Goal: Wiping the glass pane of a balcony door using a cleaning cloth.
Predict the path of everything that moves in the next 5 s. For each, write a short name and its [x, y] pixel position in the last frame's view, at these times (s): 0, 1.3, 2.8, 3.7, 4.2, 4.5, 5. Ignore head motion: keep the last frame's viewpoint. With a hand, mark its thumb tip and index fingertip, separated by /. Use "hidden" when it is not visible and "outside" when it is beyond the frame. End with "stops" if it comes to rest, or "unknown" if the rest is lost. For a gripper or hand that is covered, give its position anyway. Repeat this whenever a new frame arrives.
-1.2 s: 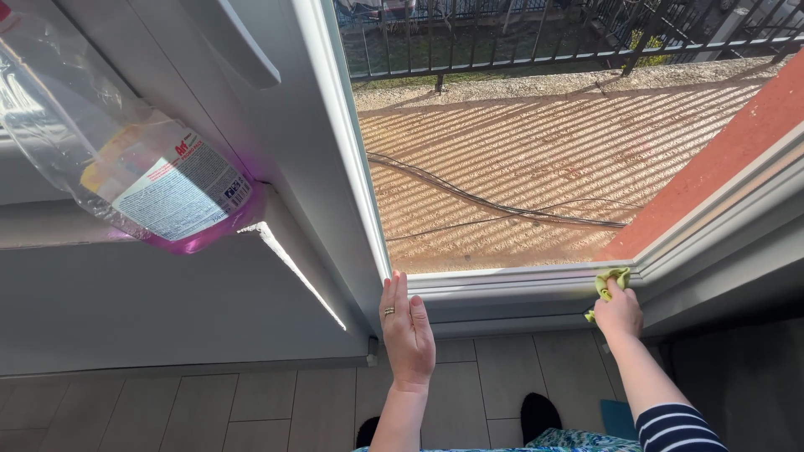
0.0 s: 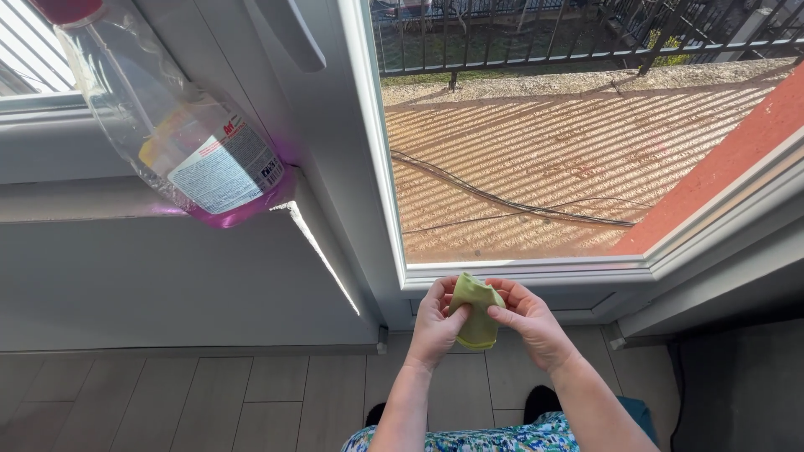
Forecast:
green cleaning cloth: [475, 310] [488, 288] outside [484, 97] [432, 153] [475, 133] [553, 98]
left hand: [477, 307]/[470, 283] [493, 313]/[490, 280] [467, 293]/[452, 258] [458, 292]/[443, 258] [462, 289]/[448, 258] [467, 288]/[454, 255] [475, 287]/[463, 254]
right hand: [482, 311]/[484, 283] [503, 287]/[473, 275] [504, 12]/outside unknown

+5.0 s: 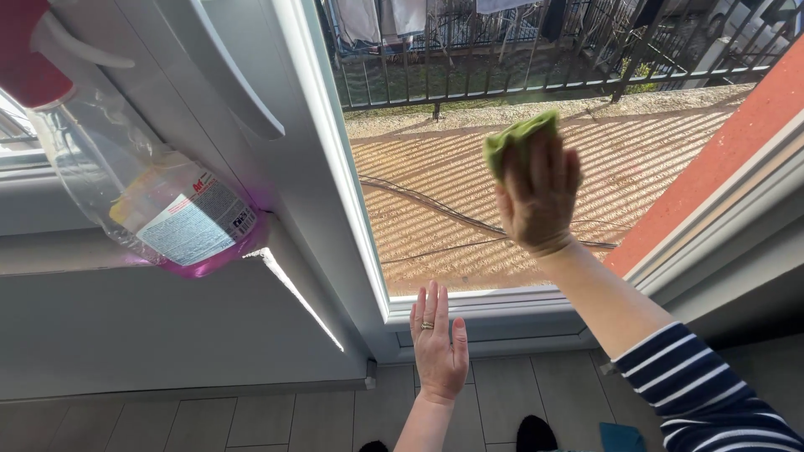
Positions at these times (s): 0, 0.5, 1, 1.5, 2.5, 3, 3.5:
green cleaning cloth: [519, 141] outside [456, 230] [746, 160] outside outside outside
left hand: [457, 321]/[444, 288] [459, 321]/[447, 288] [460, 319]/[446, 288] [446, 319]/[433, 288] [443, 321]/[428, 289] [434, 322]/[418, 290] [432, 332]/[417, 300]
right hand: [502, 176]/[513, 142] [768, 110]/outside [472, 248]/[445, 237] [703, 180]/[765, 161] [501, 16]/outside unknown

